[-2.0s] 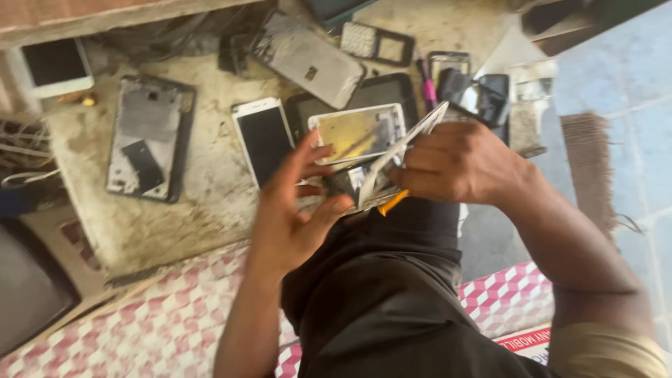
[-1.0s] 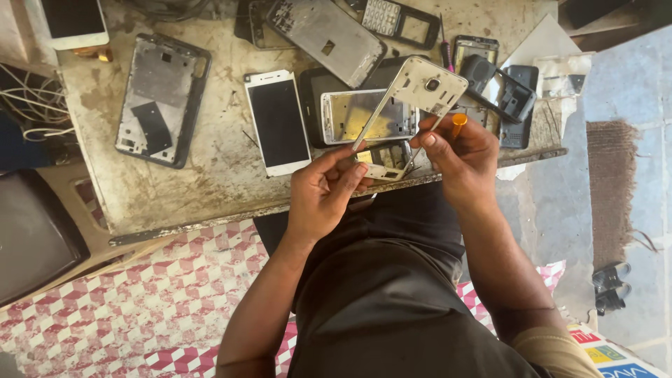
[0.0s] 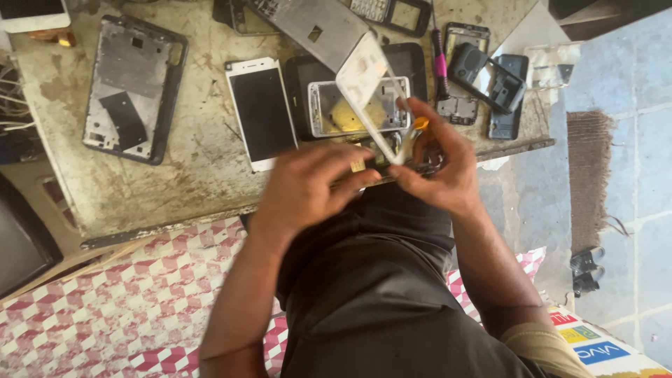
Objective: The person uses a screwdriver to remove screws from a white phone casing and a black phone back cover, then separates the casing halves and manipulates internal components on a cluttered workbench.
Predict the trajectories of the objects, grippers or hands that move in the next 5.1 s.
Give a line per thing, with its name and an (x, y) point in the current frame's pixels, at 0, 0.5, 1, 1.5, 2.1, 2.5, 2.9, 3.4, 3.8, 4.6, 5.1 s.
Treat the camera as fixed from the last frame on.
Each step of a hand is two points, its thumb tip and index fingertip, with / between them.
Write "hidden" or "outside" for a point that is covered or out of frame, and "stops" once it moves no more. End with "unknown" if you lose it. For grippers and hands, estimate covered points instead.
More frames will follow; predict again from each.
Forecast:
off-white phone midframe with camera lens: (376, 100) (399, 85) (359, 87) (345, 84) (347, 84) (346, 80) (344, 91) (366, 85) (370, 22) (375, 13) hidden
orange screwdriver: (419, 126) (436, 109) (407, 108) (391, 101) (413, 92) (422, 84) (408, 87) (453, 70) (473, 16) (420, 106) (380, 143)
white two-part phone casing: (355, 107) (348, 106) (339, 90) (345, 89) (350, 89) (351, 84) (346, 88) (345, 89) (344, 94) (306, 70) (300, 89)
left hand: (374, 169)/(360, 142) (326, 125)/(322, 80) (296, 78)/(298, 37) (301, 76)/(307, 40) (304, 82)/(306, 29) (305, 89)/(306, 43) (312, 67)/(309, 51) (300, 79)/(305, 53) (304, 104)/(307, 66) (297, 52)/(299, 31) (292, 47)/(269, 27)
right hand: (395, 169)/(413, 100) (428, 147)/(441, 81) (401, 131)/(412, 78) (384, 127)/(388, 72) (395, 101)/(414, 65) (407, 82)/(413, 59) (400, 85)/(407, 60) (430, 70)/(427, 66) (446, 24)/(441, 16) (440, 88)/(390, 98) (351, 134)/(348, 124)

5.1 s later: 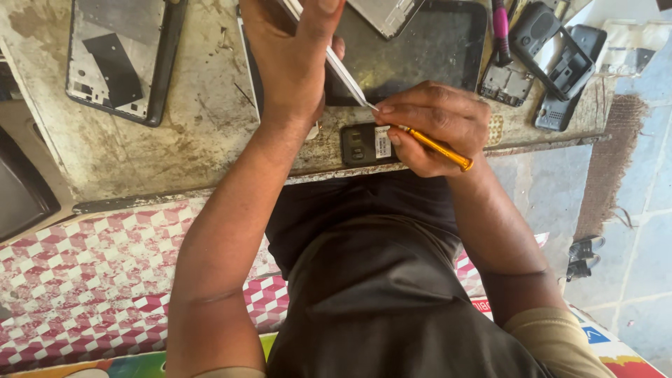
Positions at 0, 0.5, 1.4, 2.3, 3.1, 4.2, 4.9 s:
orange screwdriver: (422, 138) (419, 134) (441, 103) (435, 110) (483, 88) (444, 137) (446, 138)
white two-part phone casing: (328, 55) (337, 57) (346, 54) (357, 57) (377, 55) (371, 31) (371, 32)
left hand: (328, 4)/outside (353, 2)/outside (351, 41)/(378, 14) (377, 58)/(384, 10) (379, 94)/(374, 4) (336, 12)/outside (340, 11)/outside
right hand: (387, 122)/(386, 110) (387, 109)/(385, 98) (397, 79)/(405, 62) (407, 72)/(414, 62) (452, 64)/(454, 50) (415, 125)/(425, 109) (422, 125)/(422, 112)

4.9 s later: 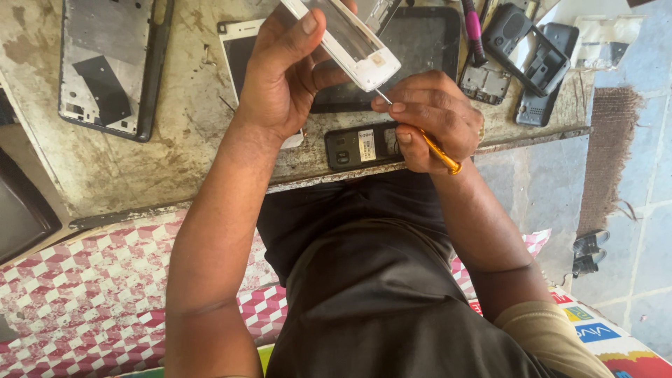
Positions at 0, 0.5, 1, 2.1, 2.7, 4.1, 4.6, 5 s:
orange screwdriver: (422, 133) (433, 143) (447, 134) (431, 127) (401, 125) (394, 120) (431, 131) (419, 130)
white two-part phone casing: (344, 37) (345, 34) (335, 30) (333, 30) (331, 28) (352, 29) (358, 47) (362, 49)
left hand: (310, 18)/outside (348, 54)/(345, 14) (369, 57)/outside (371, 69)/outside (355, 63)/outside (377, 60)/outside (389, 69)/(331, 12) (395, 72)/(340, 13)
right hand: (398, 122)/(398, 110) (412, 126)/(408, 102) (422, 104)/(413, 85) (414, 99)/(409, 87) (373, 92)/(377, 81) (367, 89)/(373, 81) (417, 125)/(423, 97) (384, 114)/(403, 103)

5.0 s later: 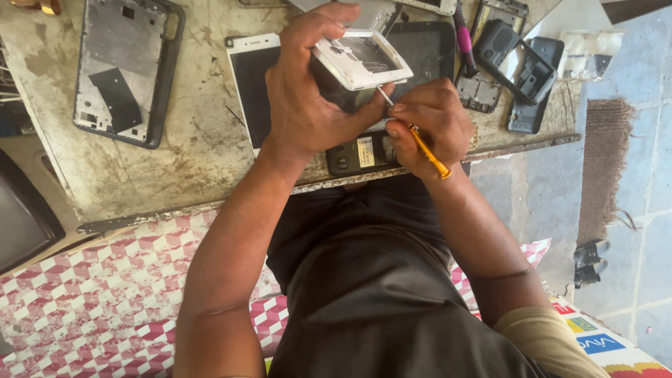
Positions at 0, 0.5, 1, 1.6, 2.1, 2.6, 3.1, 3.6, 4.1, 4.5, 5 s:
orange screwdriver: (416, 134) (408, 141) (397, 140) (406, 134) (386, 130) (412, 109) (389, 132) (374, 131) (366, 124) (348, 127) (343, 149)
white two-part phone casing: (361, 59) (353, 53) (346, 44) (352, 53) (345, 49) (342, 55) (345, 54) (346, 50) (326, 43) (331, 41) (332, 38)
left hand: (392, 80)/(341, 26) (388, 79)/(330, 20) (374, 68)/outside (385, 86)/(330, 12) (375, 83)/(316, 11) (376, 84)/(323, 19) (380, 95)/(323, 8) (381, 91)/(328, 9) (353, 82)/(307, 10) (356, 68)/(310, 7) (365, 105)/(309, 21)
right hand: (382, 120)/(400, 109) (366, 107)/(378, 98) (364, 119)/(371, 102) (369, 105)/(384, 99) (345, 97)/(372, 98) (361, 93)/(385, 81) (346, 106)/(377, 104) (335, 103)/(360, 106) (330, 89)/(353, 88) (310, 97)/(334, 97) (306, 125)/(329, 126)

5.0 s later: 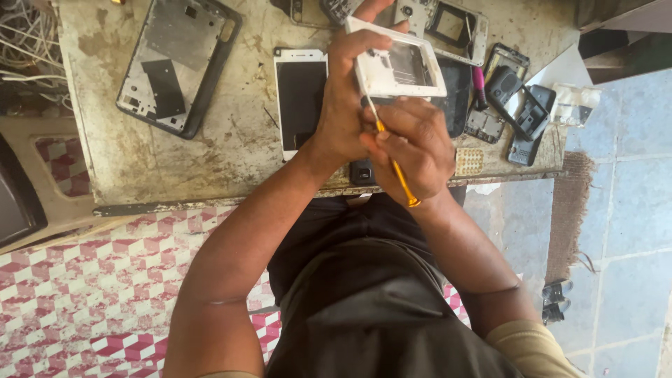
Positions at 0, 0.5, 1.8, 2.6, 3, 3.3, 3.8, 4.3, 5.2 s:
orange screwdriver: (392, 155) (400, 133) (437, 119) (489, 30) (449, 57) (454, 62) (449, 56) (416, 81) (433, 60)
white two-part phone casing: (397, 61) (391, 48) (380, 78) (366, 90) (363, 83) (359, 82) (358, 82) (353, 80) (364, 52)
left hand: (413, 120)/(382, 45) (413, 87)/(374, 26) (381, 77)/(370, 4) (379, 86)/(374, 18) (377, 79)/(361, 12) (373, 76)/(355, 10) (371, 75)/(351, 12) (374, 66)/(346, 9) (374, 46)/outside
right hand: (358, 133)/(385, 134) (368, 110)/(393, 109) (395, 134)/(404, 82) (443, 35)/(428, 24) (413, 42)/(407, 31) (413, 43)/(406, 35) (412, 42)/(400, 37) (392, 41)/(387, 32) (391, 57)/(383, 35)

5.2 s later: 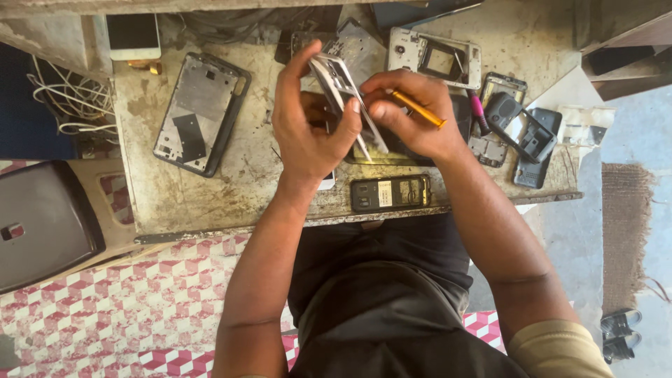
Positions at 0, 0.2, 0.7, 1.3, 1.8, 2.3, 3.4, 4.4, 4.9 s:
orange screwdriver: (414, 106) (412, 105) (433, 86) (434, 90) (436, 95) (436, 94) (435, 91) (433, 85) (442, 91)
white two-part phone casing: (349, 105) (345, 95) (362, 89) (371, 94) (372, 102) (371, 101) (364, 98) stops
left hand: (354, 102)/(315, 46) (348, 103)/(304, 40) (348, 124)/(314, 49) (333, 140)/(321, 51) (339, 152)/(328, 57) (340, 155)/(333, 52) (347, 140)/(324, 47) (347, 137)/(320, 48) (367, 138)/(325, 49)
right hand: (373, 108)/(368, 87) (375, 120)/(368, 84) (421, 97)/(384, 63) (460, 102)/(390, 82) (460, 110)/(391, 85) (461, 111)/(391, 85) (442, 110)/(392, 72) (454, 97)/(398, 68) (418, 120)/(400, 63)

